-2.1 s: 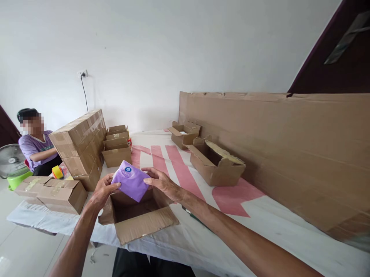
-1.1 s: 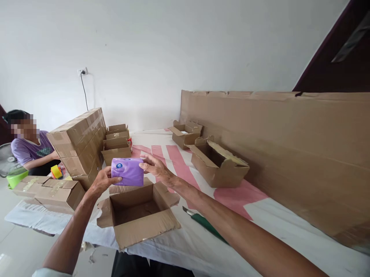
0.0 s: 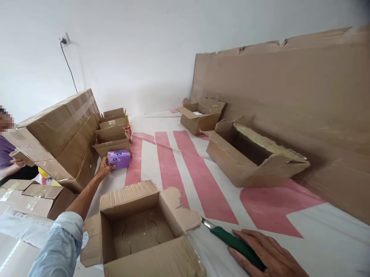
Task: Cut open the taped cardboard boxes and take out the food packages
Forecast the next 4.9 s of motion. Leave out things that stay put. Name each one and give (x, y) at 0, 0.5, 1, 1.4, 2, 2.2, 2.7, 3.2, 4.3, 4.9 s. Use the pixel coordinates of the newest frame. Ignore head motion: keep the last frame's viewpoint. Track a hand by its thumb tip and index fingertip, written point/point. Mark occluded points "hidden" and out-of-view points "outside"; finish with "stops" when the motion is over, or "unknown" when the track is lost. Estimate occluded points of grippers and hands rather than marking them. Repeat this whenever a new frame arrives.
purple tissue pack: (119, 159) (120, 154) (136, 161) (136, 161) hidden hidden hidden hidden hidden hidden
open cardboard box with notched flaps: (142, 235) (142, 235) (142, 235) (117, 171) (113, 150) (114, 147) (111, 156) stops
green utility knife: (232, 242) (232, 242) (232, 242) (232, 242) (232, 242) (232, 242) (232, 242) (232, 242) (139, 234) (132, 241)
small taped cardboard box: (42, 202) (42, 202) (42, 202) (42, 202) (42, 202) (42, 202) (42, 202) (106, 215) (137, 239) (137, 239)
left hand: (118, 165)/(113, 157) (117, 155)/(115, 153) (135, 248)/(134, 212) (111, 186)/(115, 179) (112, 159)/(108, 153) (112, 157)/(109, 150) (99, 192)/(103, 163) (92, 242)/(104, 201) (97, 243)/(99, 236) (100, 243)/(103, 229)
right hand: (234, 249)/(229, 234) (236, 247)/(229, 237) (232, 244)/(227, 235) (233, 242)/(228, 236) (239, 242)/(233, 237) (238, 242)/(234, 237) (233, 245)/(231, 240) (229, 246)/(229, 242) (139, 235)/(143, 238) (134, 238)/(142, 248)

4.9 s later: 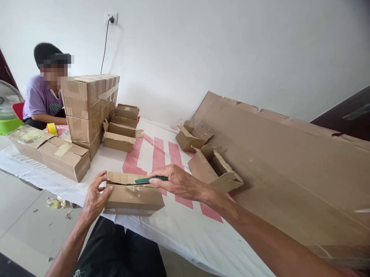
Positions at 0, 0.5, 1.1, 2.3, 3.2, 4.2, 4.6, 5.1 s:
green utility knife: (150, 180) (166, 179) (183, 177) hidden (187, 211) stops
green and clear snack bag: hidden hidden hidden (136, 193) (131, 192) (153, 138) (141, 133) (141, 133)
left hand: (113, 185)/(112, 180) (113, 185)/(112, 179) (113, 183)/(113, 180) (113, 209)/(112, 164) (114, 211)/(114, 166) (143, 174)/(140, 148) (146, 148)/(139, 137) (140, 144)/(136, 133)

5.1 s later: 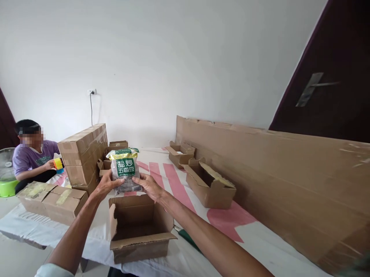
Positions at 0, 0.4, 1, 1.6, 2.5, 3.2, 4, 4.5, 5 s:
small taped cardboard box: (140, 229) (140, 229) (140, 229) (140, 229) (140, 229) (140, 229) (140, 229) (140, 229) (118, 181)
green and clear snack bag: (125, 169) (124, 167) (125, 171) (125, 160) (124, 183) (127, 177) (127, 171) (134, 170) (134, 170)
left hand: (125, 179)/(123, 170) (123, 178)/(121, 166) (124, 182)/(122, 170) (125, 172)/(121, 164) (115, 186)/(119, 183) (120, 185)/(124, 176) (123, 177)/(128, 168) (144, 184)/(140, 182) (117, 197)/(121, 192)
right hand: (132, 179)/(130, 178) (129, 177)/(129, 176) (130, 181)/(129, 179) (132, 174)/(131, 169) (194, 241)/(194, 236) (196, 242)/(195, 237) (197, 242)/(196, 236) (195, 239)/(195, 237) (194, 238)/(193, 235)

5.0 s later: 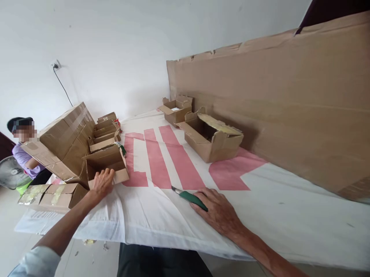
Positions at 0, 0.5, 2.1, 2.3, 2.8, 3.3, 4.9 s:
green utility knife: (191, 199) (191, 199) (191, 199) (191, 199) (191, 199) (161, 193) (121, 205)
small taped cardboard box: (106, 167) (107, 156) stops
small taped cardboard box: (62, 197) (62, 197) hidden (72, 202) (125, 210) (125, 211) (131, 214)
left hand: (108, 183)/(113, 177) (105, 166)/(109, 161) unknown
right hand: (191, 200)/(191, 196) (194, 200)/(192, 196) (195, 207)/(194, 203) (195, 207)/(195, 203) (194, 206)/(195, 203) (161, 200)/(160, 200) (120, 204)/(125, 210)

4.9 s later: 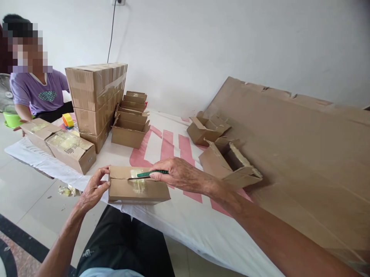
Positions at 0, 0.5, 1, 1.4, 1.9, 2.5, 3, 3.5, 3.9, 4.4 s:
green utility knife: (147, 175) (143, 173) (173, 173) (181, 200) hidden hidden hidden (204, 213) stops
small taped cardboard box: (138, 185) (137, 185) (140, 185) (143, 186) (146, 188) (144, 186) (144, 191) (146, 192) (148, 194) (148, 195)
left hand: (111, 181)/(110, 176) (111, 180)/(109, 175) (112, 181)/(111, 176) (118, 184)/(119, 173) (121, 202)/(118, 160) (120, 200)/(120, 157) (123, 209)/(126, 160) (126, 207)/(128, 160) stops
right hand: (150, 173)/(148, 180) (142, 170)/(156, 175) (175, 169)/(185, 172) (180, 200)/(180, 198) (158, 194)/(154, 166) (150, 191)/(148, 189) (154, 184)/(155, 183) unknown

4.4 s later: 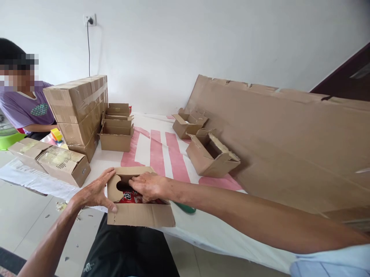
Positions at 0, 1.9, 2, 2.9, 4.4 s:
red snack packet: (129, 197) hidden hidden (132, 135) (131, 124)
left hand: (118, 213)/(117, 169) (114, 210)/(109, 165) (116, 214)/(113, 166) (126, 153)/(123, 149) (127, 139)/(123, 135)

